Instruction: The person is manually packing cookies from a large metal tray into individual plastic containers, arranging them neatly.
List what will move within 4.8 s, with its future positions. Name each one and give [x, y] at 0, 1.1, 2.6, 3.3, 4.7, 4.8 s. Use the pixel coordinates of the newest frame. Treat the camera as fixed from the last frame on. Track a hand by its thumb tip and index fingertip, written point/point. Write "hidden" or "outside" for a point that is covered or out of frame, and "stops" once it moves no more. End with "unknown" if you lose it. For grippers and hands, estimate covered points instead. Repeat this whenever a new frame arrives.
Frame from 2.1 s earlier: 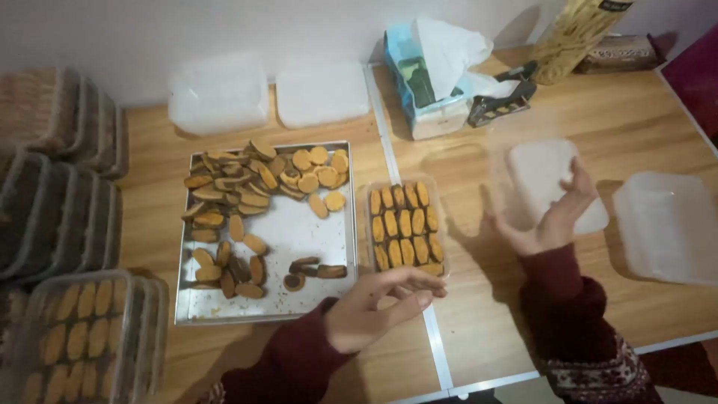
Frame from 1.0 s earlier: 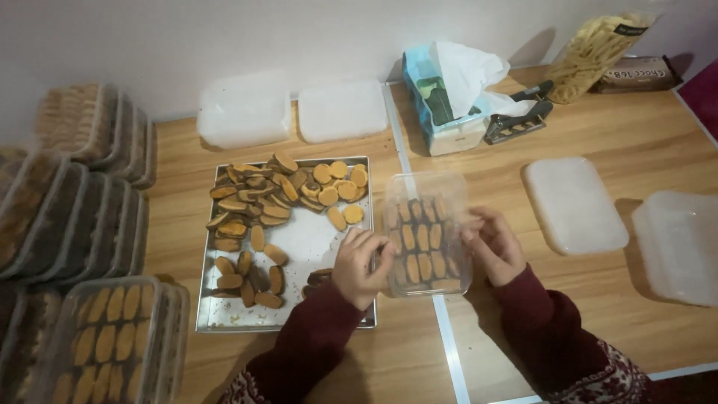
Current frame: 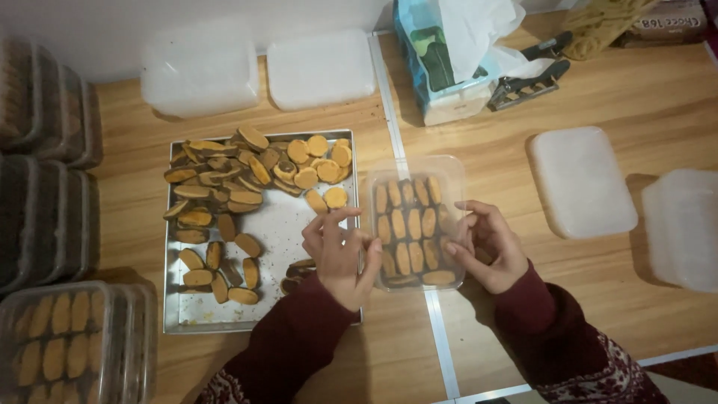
clear plastic container filled with cookies: [413, 231] [414, 233] [475, 212] [477, 211] [474, 205] [474, 206]
clear plastic lid: [416, 222] [414, 227] [477, 209] [482, 206] [478, 196] [477, 197]
left hand: [375, 241]/[366, 253] [373, 240]/[362, 251] [465, 329]/[479, 281] [468, 309]/[478, 273] [456, 282]/[484, 259] [456, 281]/[484, 258]
right hand: [448, 251]/[460, 205] [455, 287]/[461, 214] [527, 227]/[521, 213] [524, 233]/[536, 222] [504, 259]/[530, 222] [504, 260]/[529, 221]

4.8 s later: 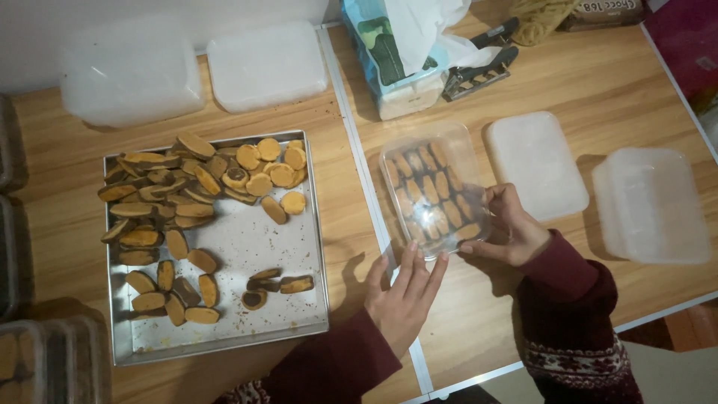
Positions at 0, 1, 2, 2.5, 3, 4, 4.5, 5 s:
clear plastic container filled with cookies: [433, 199] [428, 196] [419, 205] [418, 204] [417, 206] [434, 220] stops
clear plastic lid: [435, 190] [429, 189] [420, 199] [419, 199] [418, 202] [435, 216] stops
left hand: [419, 277]/[443, 253] [439, 292]/[439, 254] [433, 281]/[446, 259] [432, 280]/[444, 259] [414, 279]/[435, 264] [436, 284]/[429, 276] [434, 271]/[433, 291] [437, 271]/[430, 292]
right hand: [466, 250]/[487, 210] [471, 247]/[475, 211] [463, 256]/[463, 234] [462, 256]/[463, 227] [458, 240]/[462, 222] [469, 248]/[467, 181] [456, 266]/[478, 188] [457, 266]/[479, 190]

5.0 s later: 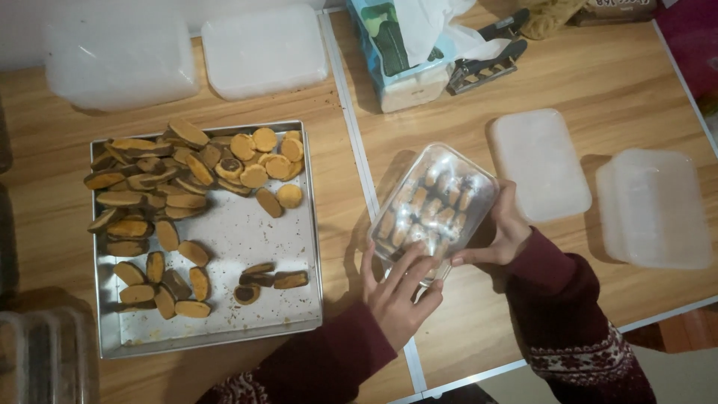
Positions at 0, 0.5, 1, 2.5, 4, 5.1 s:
left hand: [437, 272]/[430, 294] [432, 273]/[429, 295] [430, 273]/[432, 292] [414, 279]/[444, 264] [419, 272]/[433, 267] [414, 286]/[442, 252]
right hand: [457, 266]/[482, 189] [460, 255]/[481, 193] [464, 247]/[486, 194] [472, 230]/[491, 208] [480, 231]/[486, 203] [476, 260]/[474, 247]

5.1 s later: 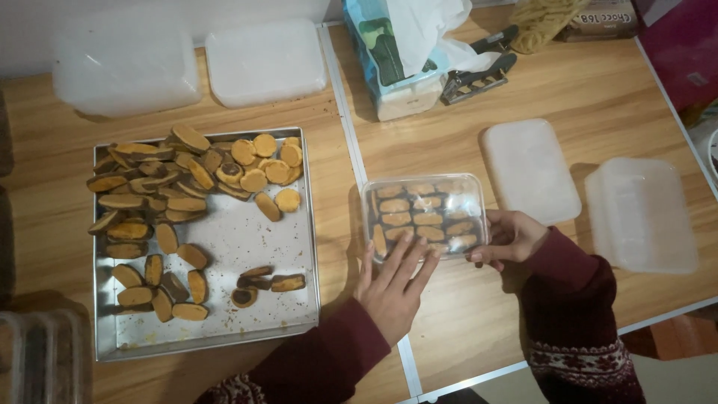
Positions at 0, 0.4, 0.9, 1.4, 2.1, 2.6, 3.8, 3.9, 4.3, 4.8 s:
clear plastic container filled with cookies: [425, 219] [424, 219] [404, 222] [405, 221] [407, 223] [408, 226] [424, 193] stops
clear plastic lid: [425, 217] [424, 217] [405, 220] [406, 219] [408, 220] [409, 224] [426, 191] stops
left hand: [409, 286]/[436, 252] [407, 277]/[436, 251] [413, 291]/[439, 256] [418, 283]/[440, 265] [419, 297]/[438, 275] [426, 300]/[423, 293] [426, 296]/[437, 254] [427, 296]/[436, 254] [425, 275]/[435, 250] [425, 282]/[428, 256]
right hand: [470, 261]/[468, 249] [469, 257]/[472, 258] [461, 262]/[461, 277] [459, 265]/[455, 269] [465, 239]/[465, 236] [472, 238]/[462, 211] [457, 252]/[459, 254] [456, 252]/[458, 256] [453, 253]/[452, 259] [451, 258]/[449, 268]

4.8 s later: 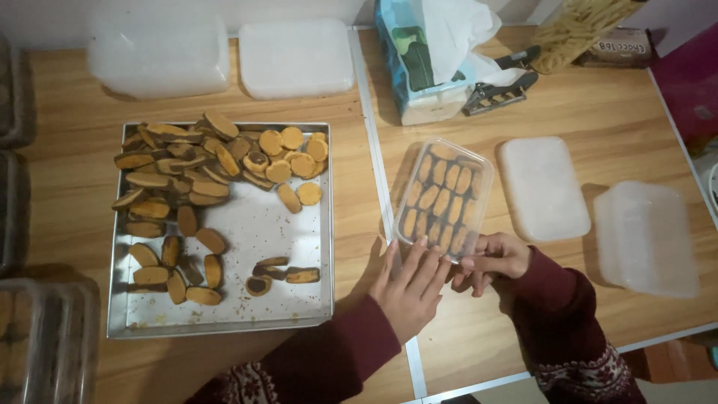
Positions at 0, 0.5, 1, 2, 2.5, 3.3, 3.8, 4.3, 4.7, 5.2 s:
clear plastic container filled with cookies: [443, 202] [442, 201] [442, 200] [445, 200] [445, 200] [444, 200] [445, 201] [452, 214] [450, 216] [450, 207]
clear plastic lid: [444, 200] [443, 198] [443, 198] [446, 198] [446, 198] [445, 198] [446, 199] [453, 212] [452, 213] [451, 205]
left hand: [439, 284]/[446, 259] [450, 316]/[448, 256] [453, 320]/[449, 256] [453, 312]/[452, 257] [454, 309]/[453, 256] [446, 297]/[451, 259] [446, 289]/[451, 260] [448, 289]/[447, 267] [444, 287]/[446, 267] [450, 304]/[463, 266]
right hand: [464, 264]/[460, 274] [465, 261]/[467, 277] [465, 260]/[467, 277] [465, 259]/[473, 286] [464, 258]/[465, 276] [463, 262]/[458, 270] [461, 263]/[456, 266] [465, 263]/[462, 262] [463, 260]/[462, 270] [471, 245]/[494, 216]

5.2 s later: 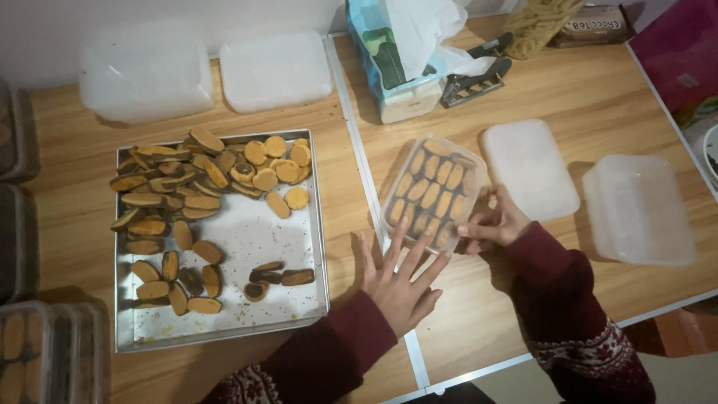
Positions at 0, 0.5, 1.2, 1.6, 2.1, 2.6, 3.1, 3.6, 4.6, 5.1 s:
clear plastic container filled with cookies: [434, 196] [436, 199] [436, 201] [437, 203] [436, 210] [424, 218] [421, 229] [419, 233] [445, 227] [459, 234]
clear plastic lid: [435, 194] [437, 196] [437, 199] [438, 201] [437, 208] [425, 215] [422, 226] [419, 231] [446, 225] [460, 232]
left hand: [442, 290]/[449, 252] [446, 288]/[448, 255] [441, 284]/[451, 253] [439, 283]/[446, 258] [439, 285]/[444, 262] [434, 280]/[443, 254] [424, 277]/[383, 237] [405, 283]/[372, 240] [402, 267]/[383, 211] [411, 255]/[399, 232]
right hand: [459, 231]/[480, 201] [471, 213]/[478, 168] [473, 209]/[479, 166] [485, 185]/[473, 180] [491, 179]/[467, 206] [475, 191]/[471, 213] [475, 195]/[448, 225] [465, 207]/[477, 226] [485, 222]/[476, 204] [482, 239]/[480, 209]

